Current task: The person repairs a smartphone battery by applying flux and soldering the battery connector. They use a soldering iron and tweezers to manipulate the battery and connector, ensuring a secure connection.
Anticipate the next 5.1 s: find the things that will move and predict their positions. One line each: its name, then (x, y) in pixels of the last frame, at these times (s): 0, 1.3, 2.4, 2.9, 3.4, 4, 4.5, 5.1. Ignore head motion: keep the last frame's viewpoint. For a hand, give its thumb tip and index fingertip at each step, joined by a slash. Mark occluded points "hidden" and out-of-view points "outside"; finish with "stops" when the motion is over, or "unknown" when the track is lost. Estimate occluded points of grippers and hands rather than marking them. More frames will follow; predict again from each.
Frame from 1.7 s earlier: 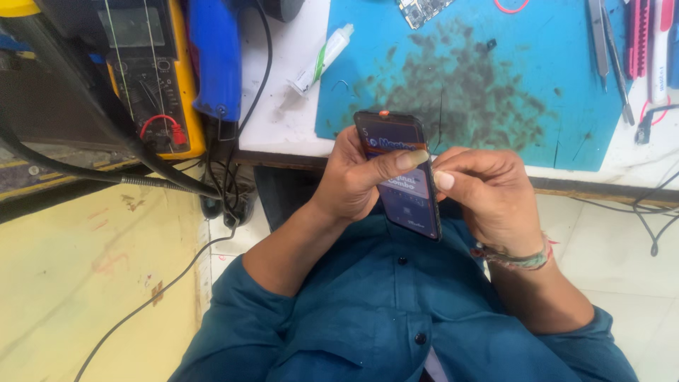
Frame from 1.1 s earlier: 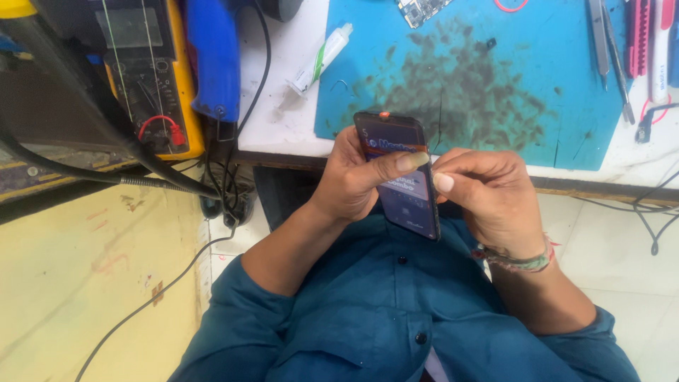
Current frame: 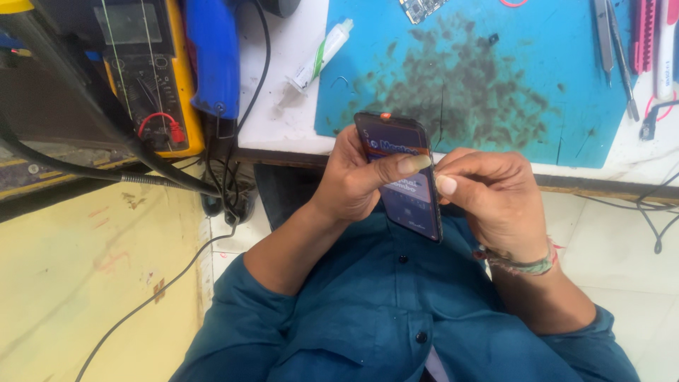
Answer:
black smartphone with exposed battery: (401, 176) (396, 162) (479, 87) (461, 91) stops
small green flux jar: hidden hidden hidden outside (109, 20) (452, 125) (436, 140) (422, 121)
green jar lid: hidden hidden hidden hidden hidden (461, 127) (565, 41) (565, 31)
metal tweezers: (603, 28) (603, 28) (603, 28) (603, 28) (603, 28) (603, 28) (603, 28) outside
left hand: (411, 163)/(415, 146) (403, 158)/(403, 140) (466, 95)/(483, 50) outside unknown
right hand: (443, 183)/(437, 180) (425, 201)/(431, 180) (496, 150)/(504, 148) (499, 146)/(508, 142) (469, 165)/(491, 143) (450, 149)/(470, 113) (553, 77)/(565, 34) (643, 43)/(662, 12)

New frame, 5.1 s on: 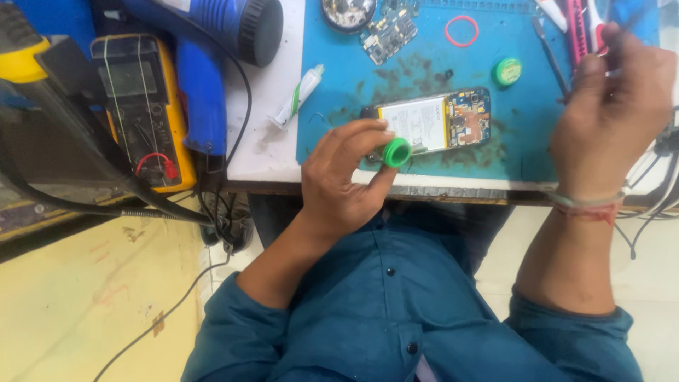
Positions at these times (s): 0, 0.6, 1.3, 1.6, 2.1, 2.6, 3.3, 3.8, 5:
small green flux jar: (393, 153) (395, 146) (403, 126) (468, 52) (461, 55) stops
metal tweezers: (620, 34) (475, 188) (520, 162) (542, 181) (556, 177) (554, 192) (479, 193) (475, 194) (467, 196)
left hand: (397, 157)/(386, 136) (394, 154)/(390, 136) (412, 137)/(400, 103) (468, 70)/(470, 31) (415, 154)/(402, 86) (434, 146)/(418, 107) (409, 152)/(416, 131) stops
right hand: (583, 75)/(593, 50) (443, 179)/(451, 163) (511, 156)/(497, 149) (529, 178)/(526, 161) (548, 165)/(547, 143) (542, 181)/(555, 156) (462, 175)/(470, 171) (459, 175)/(468, 172) (455, 183)/(463, 177)

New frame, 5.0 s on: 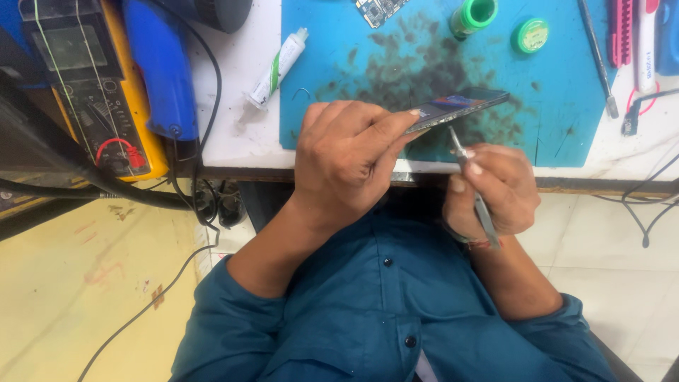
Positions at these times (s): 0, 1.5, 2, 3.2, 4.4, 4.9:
black smartphone with exposed battery: (433, 114) (433, 113) (433, 113) (432, 113) (369, 110) (365, 111)
metal tweezers: (474, 189) (478, 189) (473, 183) (470, 185) (467, 141) (615, 61)
left hand: (408, 134)/(414, 111) (412, 132)/(415, 109) (410, 132)/(415, 109) (412, 132)/(415, 108) (352, 132)/(348, 111) (347, 134)/(340, 111)
right hand: (460, 167)/(470, 162) (461, 161)/(471, 161) (457, 163)/(471, 155) (453, 156)/(461, 159) (463, 142)/(449, 112) (625, 98)/(650, 41)

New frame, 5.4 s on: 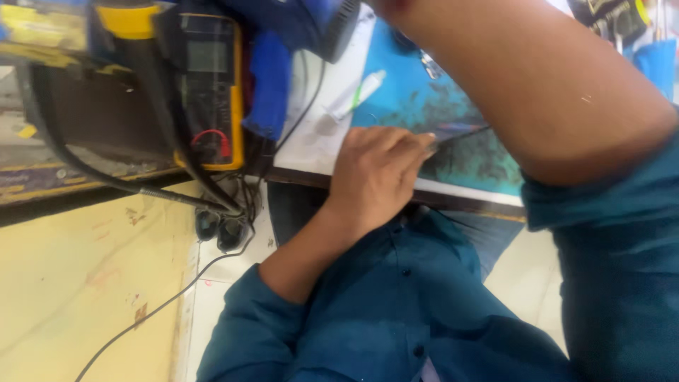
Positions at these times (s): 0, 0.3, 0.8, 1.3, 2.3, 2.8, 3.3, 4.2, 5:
black smartphone with exposed battery: (451, 136) (443, 131) (466, 280) (485, 124) (469, 131) (466, 130) (466, 130) (472, 124) (464, 121)
metal tweezers: (602, 111) (592, 107) (577, 101) stops
soldering iron: hidden hidden (659, 67) (558, 212) (577, 226) (549, 191) (546, 189) (590, 195) (532, 211)
left hand: (426, 153)/(432, 138) (422, 155)/(436, 135) (428, 278)/(446, 259) (459, 139)/(467, 119) (443, 146)/(458, 129) (445, 146)/(454, 126) (446, 146)/(455, 126) (439, 146)/(463, 131) (438, 142)/(456, 127)
right hand: (427, 33)/(413, 8) (402, 46)/(396, 27) (638, 122)/(637, 122) (546, 203)/(553, 196) (575, 207)/(577, 207) (535, 164)/(545, 166) (531, 162)/(540, 165) (586, 189)/(587, 177) (508, 194)/(519, 187)

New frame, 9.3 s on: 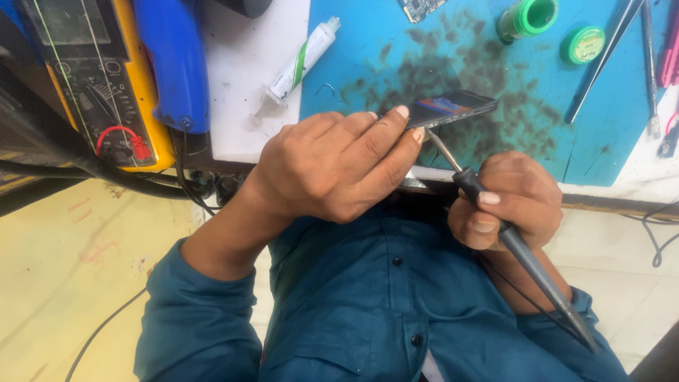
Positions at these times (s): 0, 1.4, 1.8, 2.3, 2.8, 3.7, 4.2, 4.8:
black smartphone with exposed battery: (426, 112) (379, 115) (431, 128) (429, 154) (429, 145) (426, 141) stops
soldering iron: (503, 227) (431, 227) (587, 232) (565, 233) (532, 238) (524, 231) stops
left hand: (395, 139)/(408, 125) (369, 145)/(400, 124) (380, 150)/(400, 138) (406, 173)/(397, 151) (407, 173)/(390, 171) (395, 167)/(392, 165) stops
right hand: (475, 210)/(492, 195) (394, 222)/(412, 240) (573, 254)/(631, 211) (544, 244)/(555, 185) (513, 219)/(504, 198) (504, 203)/(496, 197) stops

